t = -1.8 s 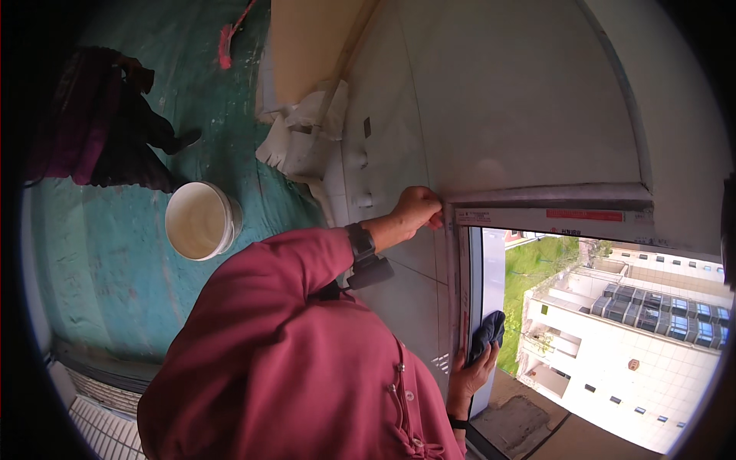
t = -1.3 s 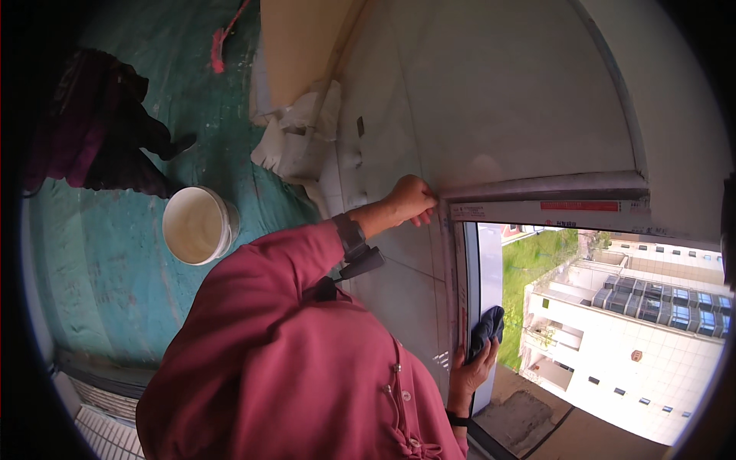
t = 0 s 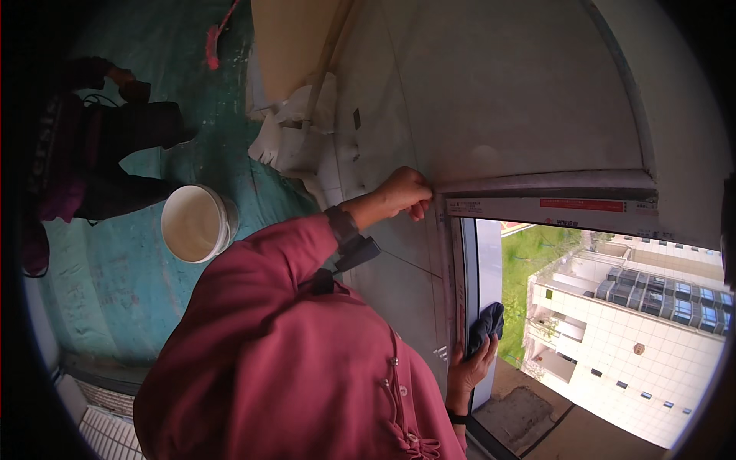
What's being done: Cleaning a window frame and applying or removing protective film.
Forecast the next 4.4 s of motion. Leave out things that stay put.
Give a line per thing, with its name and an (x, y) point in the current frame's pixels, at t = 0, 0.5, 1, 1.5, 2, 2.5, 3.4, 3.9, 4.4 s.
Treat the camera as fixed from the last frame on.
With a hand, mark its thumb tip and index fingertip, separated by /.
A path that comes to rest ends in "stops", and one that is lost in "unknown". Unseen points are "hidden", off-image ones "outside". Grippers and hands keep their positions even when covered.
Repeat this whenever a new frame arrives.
left hand: (432, 196)/(430, 201) (426, 195)/(426, 198) (431, 193)/(429, 187) stops

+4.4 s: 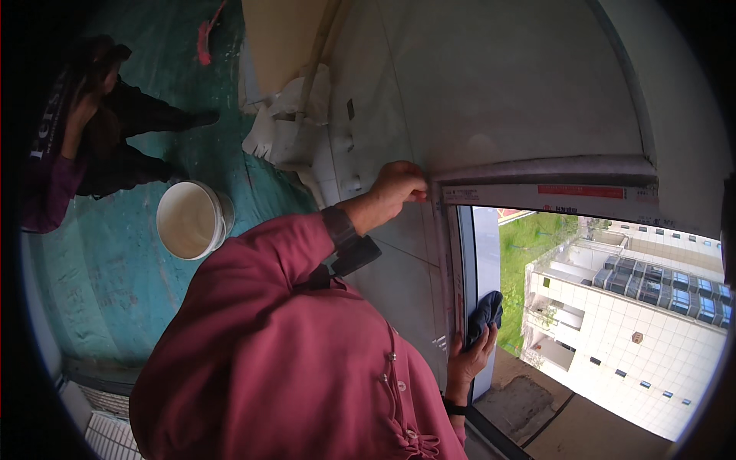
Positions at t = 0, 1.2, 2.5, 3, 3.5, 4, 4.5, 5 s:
left hand: (424, 184)/(424, 179) (430, 185)/(429, 187) (431, 184)/(428, 185) (428, 187)/(426, 185) (432, 182)/(419, 183) (431, 185)/(426, 185) (410, 171)/(406, 173) (430, 189)/(428, 186)

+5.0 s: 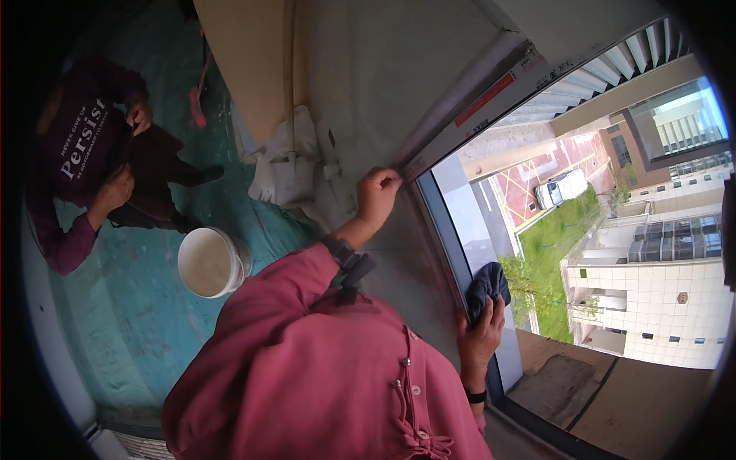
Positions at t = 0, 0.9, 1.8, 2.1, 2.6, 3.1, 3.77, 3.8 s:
small strip of clear protective film: hidden (399, 195) (405, 235) (410, 243) (402, 253) (416, 260) (410, 254) (410, 254)
left hand: (399, 179)/(396, 177) (398, 187)/(397, 186) (386, 233)/(388, 232) (398, 245)/(400, 243) (390, 257)/(394, 253) (393, 194)/(382, 176) (400, 178)/(390, 171) (399, 177)/(390, 171)

